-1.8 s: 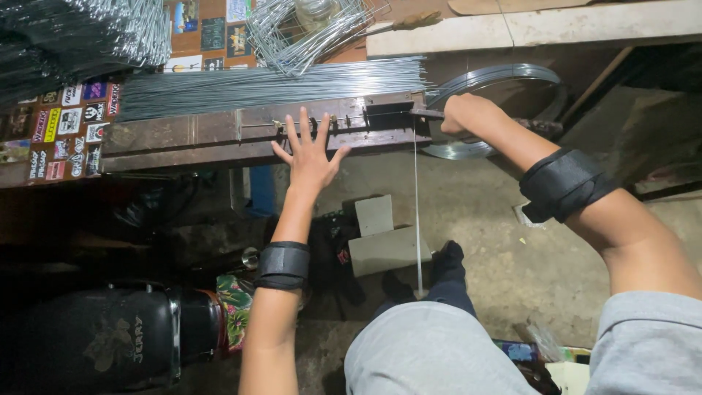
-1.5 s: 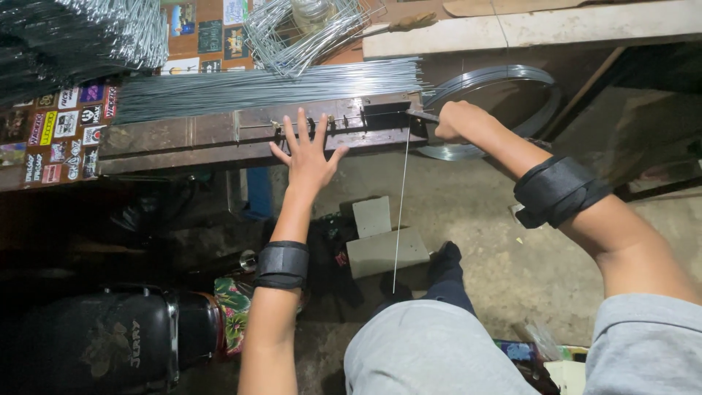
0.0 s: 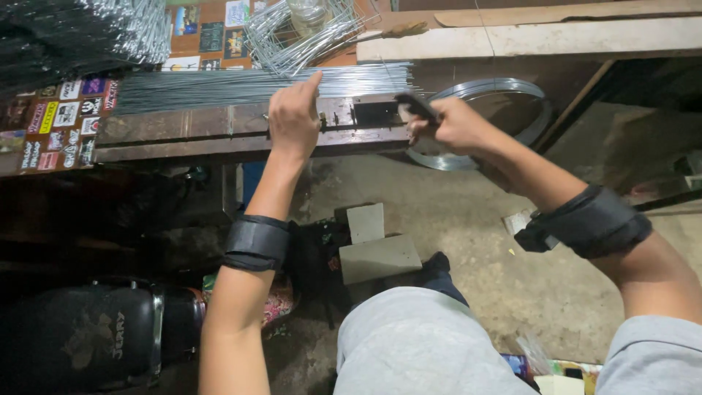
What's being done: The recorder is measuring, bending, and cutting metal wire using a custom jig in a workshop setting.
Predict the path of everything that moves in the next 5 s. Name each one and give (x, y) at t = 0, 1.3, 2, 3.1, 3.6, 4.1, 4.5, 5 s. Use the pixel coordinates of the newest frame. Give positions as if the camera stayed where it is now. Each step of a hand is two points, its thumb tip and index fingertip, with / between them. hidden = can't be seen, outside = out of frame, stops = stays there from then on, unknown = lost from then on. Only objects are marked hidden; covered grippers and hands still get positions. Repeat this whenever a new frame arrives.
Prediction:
metal bending lever bar: (452, 134) (471, 108) (469, 103) (461, 54) (425, 48) (405, 51) (404, 54) (413, 55)
single steel wire piece: (356, 93) (340, 140) (340, 135) (341, 139) (338, 139) (337, 136) stops
left hand: (312, 94)/(319, 73) (347, 185)/(336, 150) (345, 150)/(329, 119) (350, 160)/(334, 127) (350, 160)/(332, 127) stops
right hand: (412, 129)/(408, 127) (441, 112)/(437, 107) (442, 118)/(435, 107) (439, 90)/(444, 92) (422, 87)/(426, 87) (402, 89)/(409, 88) (402, 89)/(404, 90) (416, 91)/(413, 91)

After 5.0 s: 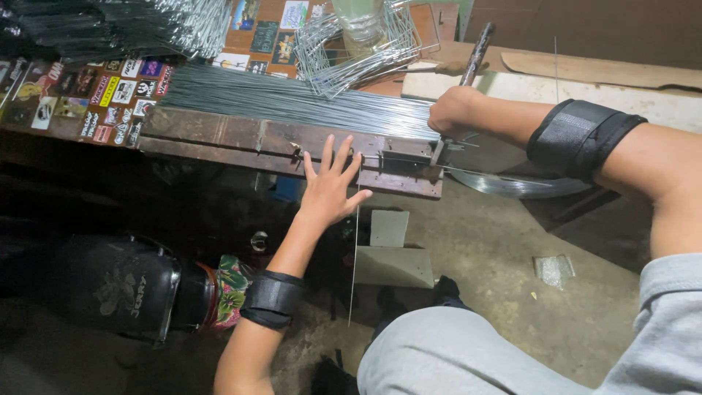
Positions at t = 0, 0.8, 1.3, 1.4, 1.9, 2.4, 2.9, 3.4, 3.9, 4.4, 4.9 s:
metal bending lever bar: (462, 92) (511, 129) (506, 170) (515, 179) (509, 187) (510, 181) (510, 180) (506, 192) (502, 194) (452, 218) (486, 182)
single steel wire piece: (362, 167) (370, 165) (374, 164) (373, 164) (374, 164) (376, 163) (375, 163) (375, 166) (375, 166) (373, 173) (337, 178)
left hand: (370, 196)/(358, 155) (363, 192)/(360, 153) (366, 192)/(363, 152) (367, 191)/(364, 152) (366, 191)/(361, 152) (366, 191)/(361, 152) (368, 193)/(363, 153) (368, 193)/(361, 154) (366, 192)/(360, 155) (368, 178)/(358, 142) (333, 174)/(336, 156)
right hand: (457, 131)/(455, 129) (476, 156)/(477, 149) (479, 175)/(486, 171) (473, 182)/(482, 178) (473, 185)/(482, 184) (474, 183)/(485, 179) (473, 182)/(483, 178) (462, 189)/(473, 185) (466, 187)/(476, 186) (424, 206)/(426, 213) (442, 182)/(442, 174)

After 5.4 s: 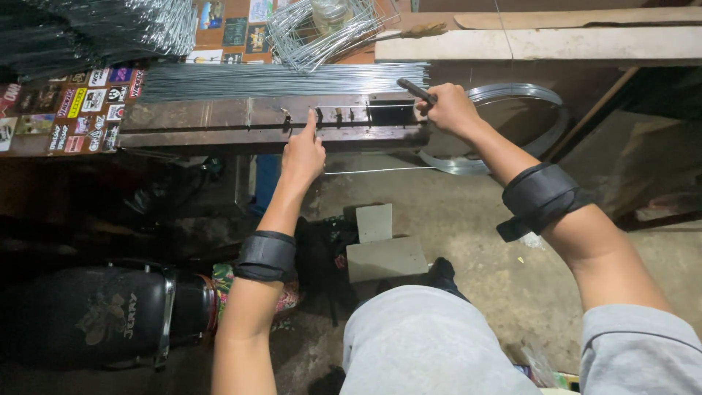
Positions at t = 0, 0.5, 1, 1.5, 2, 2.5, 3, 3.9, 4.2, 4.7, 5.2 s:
metal bending lever bar: (444, 108) (447, 107) (445, 104) (443, 109) (448, 109) (486, 59) (450, 45) (416, 48) (414, 49) (458, 73) (477, 106)
single steel wire piece: (322, 143) (321, 142) (324, 146) (320, 146) (319, 155) (318, 163) (314, 170) (310, 169) (309, 167) (307, 168) (310, 159)
left hand: (319, 139)/(310, 109) (319, 139)/(310, 108) (322, 143)/(311, 113) (323, 136)/(310, 110) (325, 139)/(314, 120) (326, 143)/(314, 123) (324, 147)/(311, 126) (318, 147)/(306, 125) (319, 146)/(306, 124) (319, 145)/(307, 123) (321, 141)/(307, 118)
right hand: (426, 106)/(419, 103) (424, 103)/(422, 104) (424, 105)/(420, 103) (417, 111)/(421, 109) (422, 111)/(417, 107) (461, 84)/(451, 84) (437, 79)/(443, 82) (420, 83)/(424, 82) (417, 83)/(421, 83) (441, 100)/(445, 96) (444, 119)/(452, 114)

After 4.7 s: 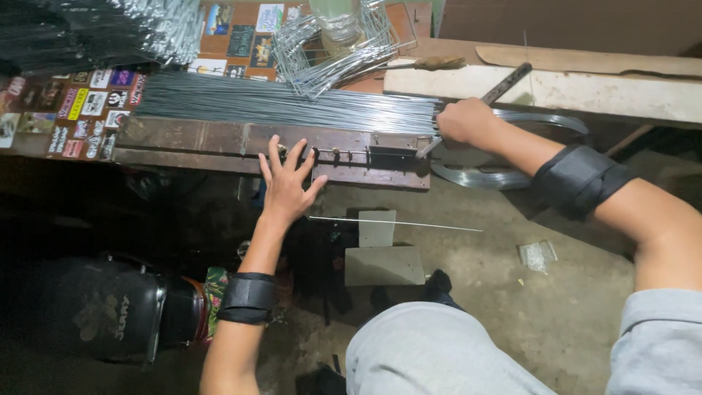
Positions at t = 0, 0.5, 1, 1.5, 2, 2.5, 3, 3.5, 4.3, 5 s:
metal bending lever bar: (475, 110) (493, 148) (485, 178) (499, 178) (486, 206) (527, 125) (490, 152) (485, 152) (492, 142) (484, 97)
single steel wire piece: (311, 200) (314, 192) (317, 193) (318, 200) (316, 191) (370, 127) (366, 183) (368, 186) (370, 188) (367, 194)
left hand: (325, 180)/(313, 156) (327, 175)/(314, 150) (329, 175)/(315, 150) (329, 175)/(315, 152) (308, 170)/(312, 148) (304, 130)/(308, 121) (317, 177)/(311, 148) (320, 181)/(314, 159) (328, 176)/(319, 156) (324, 184)/(314, 162)
right hand: (456, 136)/(459, 133) (457, 158)/(466, 153) (451, 172)/(461, 169) (462, 171)/(476, 169) (446, 214)/(448, 208) (488, 127)/(479, 125) (464, 153)/(451, 139) (450, 153)/(449, 144) (453, 144)/(460, 132) (467, 128)/(468, 131)

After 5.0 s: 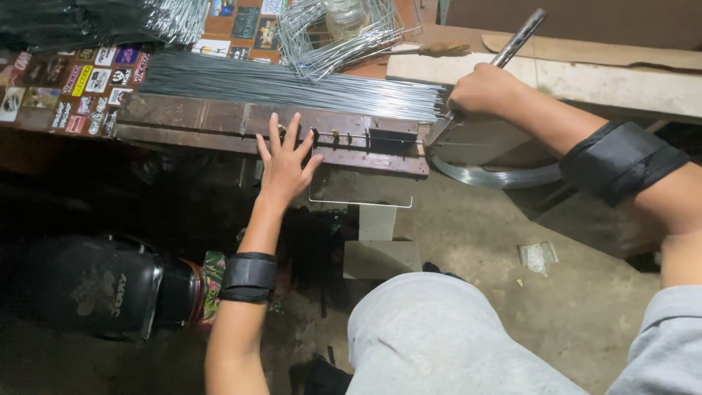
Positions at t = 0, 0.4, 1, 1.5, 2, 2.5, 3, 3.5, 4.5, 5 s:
metal bending lever bar: (484, 77) (455, 73) (436, 72) (433, 67) (459, 82) (487, 114) (498, 139) (494, 161) (455, 178) (440, 176)
left hand: (321, 159)/(311, 137) (319, 159)/(310, 137) (317, 159)/(309, 137) (317, 159)/(309, 137) (318, 159)/(310, 137) (318, 157)/(313, 134) (324, 154)/(318, 129) (326, 155)/(321, 129) (326, 156)/(320, 132) (336, 140)/(334, 111)
right hand: (465, 109)/(466, 112) (446, 104)/(451, 105) (433, 101)/(435, 101) (435, 105)/(433, 105) (448, 113)/(448, 109) (457, 126)/(463, 127) (464, 148)/(474, 141) (464, 158)/(474, 158) (431, 171)/(434, 178) (413, 167)/(416, 167)

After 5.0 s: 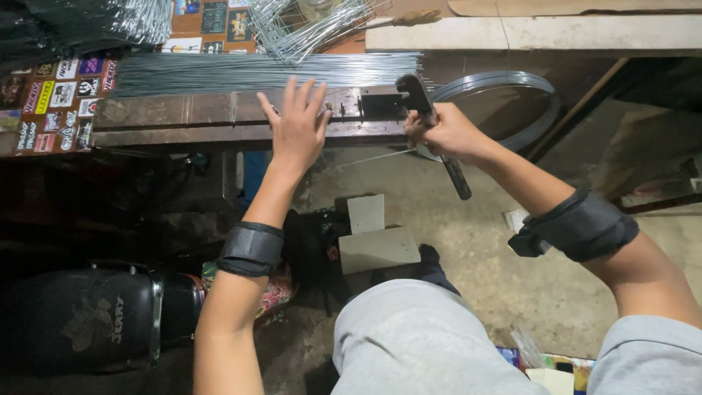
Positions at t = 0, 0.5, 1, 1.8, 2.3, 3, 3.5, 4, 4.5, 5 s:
metal bending lever bar: (435, 135) (447, 100) (428, 103) (428, 112) (429, 115) (441, 106) (487, 75) (464, 43) (424, 38) (425, 45)
single steel wire piece: (360, 132) (370, 139) (374, 146) (373, 151) (371, 156) (374, 158) (383, 166) (380, 170) stops
left hand: (328, 114)/(322, 84) (334, 142)/(335, 125) (341, 157)/(339, 136) (342, 153)/(337, 130) (350, 133)/(339, 108) (348, 136)/(343, 116) (357, 139)/(348, 120) (355, 143)/(345, 123) stops
right hand: (408, 129)/(410, 130) (410, 99)/(412, 91) (403, 95)/(411, 97) (408, 99)/(412, 97) (408, 103)/(412, 100) (417, 98)/(428, 103) (465, 95)/(459, 83) (445, 73)/(455, 77) (431, 71)/(432, 72) (429, 77)/(426, 77)

